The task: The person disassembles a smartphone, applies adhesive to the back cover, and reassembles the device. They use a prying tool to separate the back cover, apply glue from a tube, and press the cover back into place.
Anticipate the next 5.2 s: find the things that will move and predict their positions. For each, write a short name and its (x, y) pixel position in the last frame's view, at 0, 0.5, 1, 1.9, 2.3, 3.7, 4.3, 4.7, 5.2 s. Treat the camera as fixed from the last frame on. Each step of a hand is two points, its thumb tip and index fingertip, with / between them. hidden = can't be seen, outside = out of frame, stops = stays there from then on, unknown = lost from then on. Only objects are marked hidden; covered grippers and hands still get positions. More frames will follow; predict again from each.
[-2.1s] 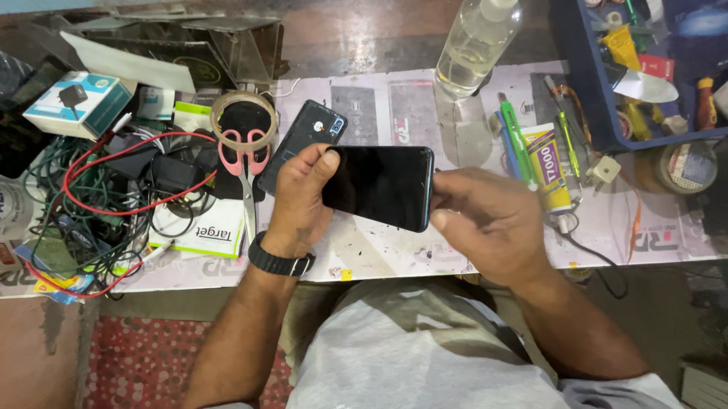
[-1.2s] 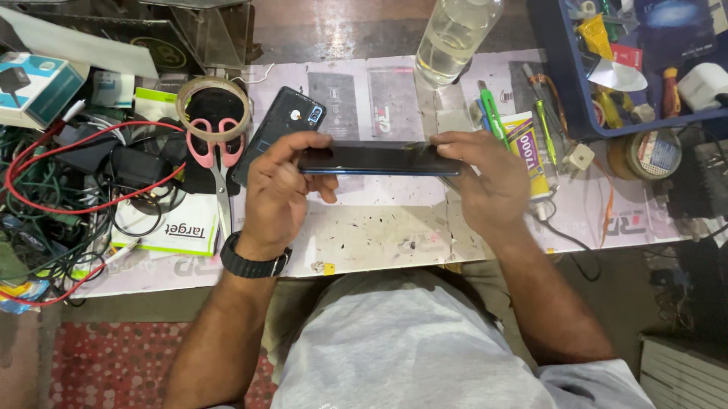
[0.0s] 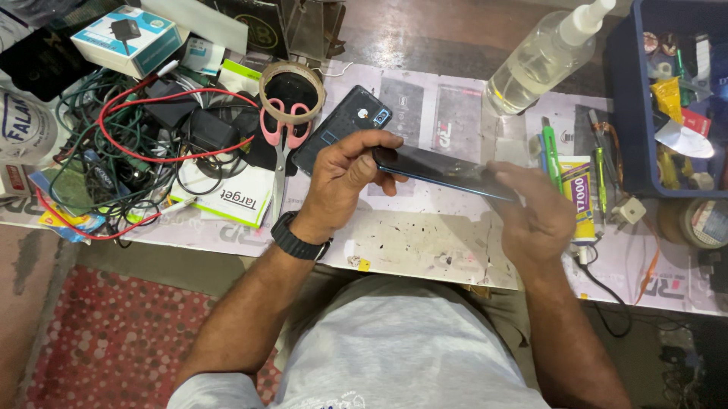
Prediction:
blue smartphone body: (444, 174) (424, 202) (403, 219) (368, 215) (366, 217) (409, 221) (420, 217) (422, 218) (440, 219)
left hand: (368, 162)/(397, 143) (361, 197)/(363, 173) (363, 227)/(360, 207) (361, 234)/(357, 214) (361, 237)/(358, 216) (392, 236)/(389, 222) (414, 230)/(411, 217) (410, 225)/(412, 217) (423, 226)/(433, 211)
right hand: (488, 190)/(498, 175) (476, 214)/(477, 198) (457, 244)/(452, 213) (374, 231)/(373, 215) (375, 227)/(373, 216) (430, 242)/(431, 221) (431, 229)/(435, 220) (434, 231)/(437, 220) (449, 234)/(450, 216)

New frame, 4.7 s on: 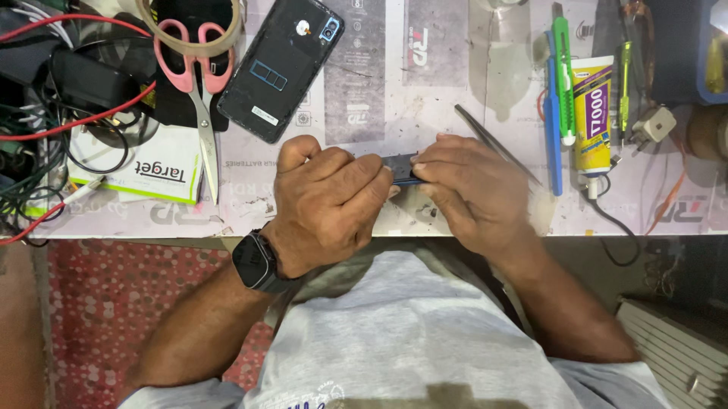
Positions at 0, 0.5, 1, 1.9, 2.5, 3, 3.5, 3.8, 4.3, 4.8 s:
blue smartphone body: (402, 170) (426, 169) (430, 170) (441, 207) (437, 134) (424, 187) (453, 205) (464, 203) (494, 203) (493, 162)
left hand: (386, 184)/(388, 173) (403, 184)/(415, 164) (407, 179)/(421, 166) (446, 248)/(438, 216) (349, 173)/(334, 135) (392, 207)/(400, 190) (449, 229)/(438, 205) (463, 244)/(454, 202) (487, 256)/(491, 221) (451, 194)/(445, 172)
right hand: (419, 184)/(422, 169) (439, 182)/(440, 159) (439, 183)/(448, 171) (446, 223)/(462, 205) (506, 136)/(516, 134) (447, 204)/(473, 155) (473, 207)/(482, 196) (492, 208)/(504, 199) (534, 228)/(539, 222) (608, 111)/(589, 116)

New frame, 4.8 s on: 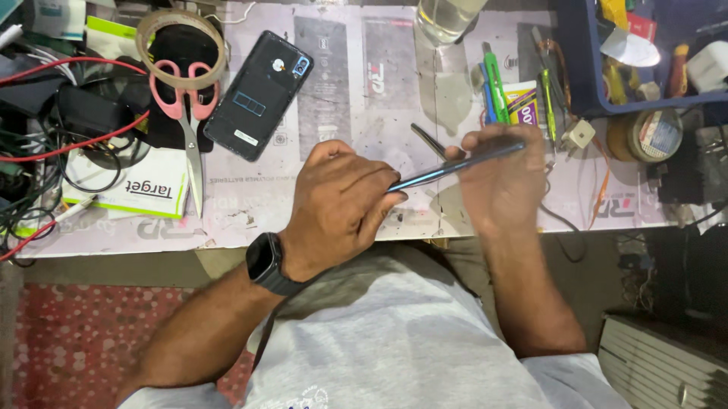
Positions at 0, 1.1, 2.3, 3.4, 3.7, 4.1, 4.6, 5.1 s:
blue smartphone body: (438, 173) (395, 155) (364, 128) (376, 140) (376, 154) (349, 166) (346, 176) (350, 154)
left hand: (402, 197)/(394, 179) (362, 179)/(348, 168) (317, 139)/(342, 132) (320, 138)/(334, 129) (338, 165)/(348, 151) (344, 102)/(353, 107) (349, 101)/(357, 117) (344, 102)/(331, 80)
right hand: (526, 129)/(512, 133) (459, 153)/(456, 135) (421, 129)/(425, 58) (418, 153)/(448, 69) (429, 117)/(424, 99) (395, 117)/(388, 107) (392, 103)/(388, 114) (396, 75)/(390, 96)

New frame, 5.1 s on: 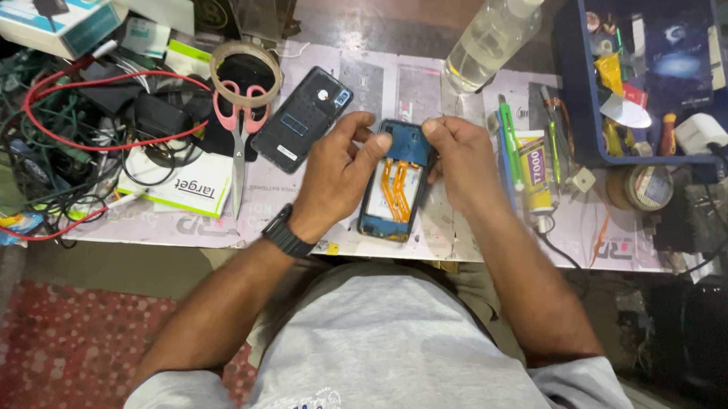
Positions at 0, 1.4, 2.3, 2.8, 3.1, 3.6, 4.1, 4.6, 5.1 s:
blue smartphone body: (396, 180) (410, 174) stops
yellow T7000 glue tube: (533, 170) (533, 170) (569, 162) (501, 194) (500, 200) (502, 204) (505, 198) (516, 196) (610, 202)
small white glue cap: (541, 224) (541, 224) (468, 210) (428, 203) (425, 197) (428, 184) (431, 180) hidden hidden
left hand: (386, 140)/(374, 122) (381, 238)/(371, 198) (381, 204)/(365, 199) (435, 205)/(430, 191) (432, 198)/(426, 195) (430, 169)/(411, 191) (425, 179)/(417, 191) (438, 176)/(422, 189) (483, 181)/(493, 180)
right hand: (427, 124)/(418, 140) (433, 205)/(443, 199) (544, 191)/(584, 155) (479, 199)/(479, 175) (477, 203)/(474, 180) (477, 205)/(492, 181) (482, 192)/(490, 170) (495, 197)/(501, 173) (596, 198)/(597, 177)

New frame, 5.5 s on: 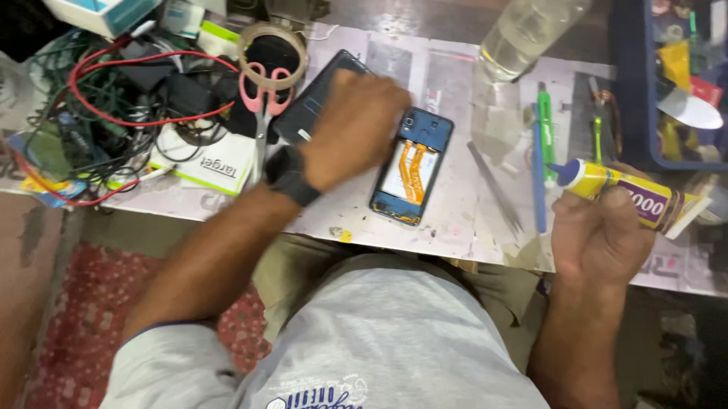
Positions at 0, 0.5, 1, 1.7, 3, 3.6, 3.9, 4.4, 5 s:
black phone back cover: (318, 97) (318, 97) (318, 97) (352, 86) (315, 69) (323, 63) (326, 64) stops
yellow T7000 glue tube: (632, 197) (578, 179) (567, 177) (551, 178) (403, 118) (403, 111) stops
left hand: (386, 120)/(405, 111) (307, 106)/(331, 105) (365, 95)/(366, 96) (353, 119)/(329, 83) (326, 32)/(375, 55) (337, 38)/(385, 55) (341, 37)/(388, 64) stops
right hand: (616, 196)/(616, 175) (555, 175)/(558, 157) (545, 176)/(552, 150) (532, 174)/(535, 152) (397, 127)/(399, 106) (400, 120)/(398, 101) (407, 110)/(402, 96) (398, 108)/(391, 100) (398, 111)/(395, 96)

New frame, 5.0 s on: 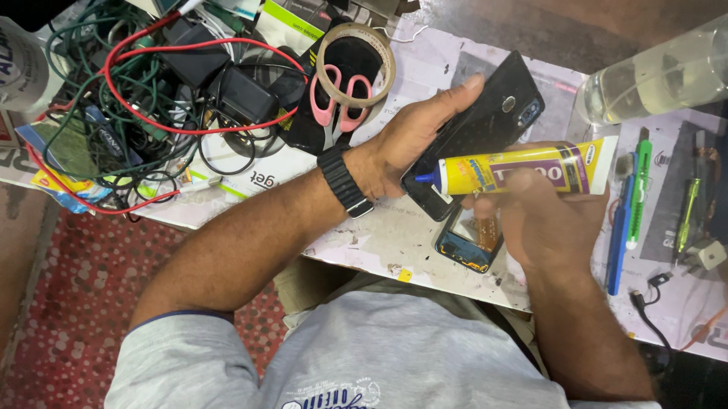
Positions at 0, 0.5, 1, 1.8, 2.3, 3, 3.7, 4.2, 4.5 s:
yellow T7000 glue tube: (523, 172) (526, 169) (523, 179) (524, 185) (521, 186) (534, 199) (534, 200) (536, 204) (530, 199)
left hand: (472, 79)/(513, 120) (471, 81)/(511, 119) (475, 72)/(519, 121) (489, 50)/(543, 100) (468, 63)/(521, 104) (459, 61)/(512, 104) (461, 66)/(511, 109) (459, 61)/(514, 107) (456, 60)/(511, 102)
right hand: (516, 175)/(516, 156) (521, 170)/(517, 155) (512, 181)/(510, 169) (510, 192)/(520, 169) (511, 197)/(523, 173) (519, 204)/(531, 188) (516, 207)/(528, 190) (517, 208)/(534, 191) (512, 208)/(529, 188)

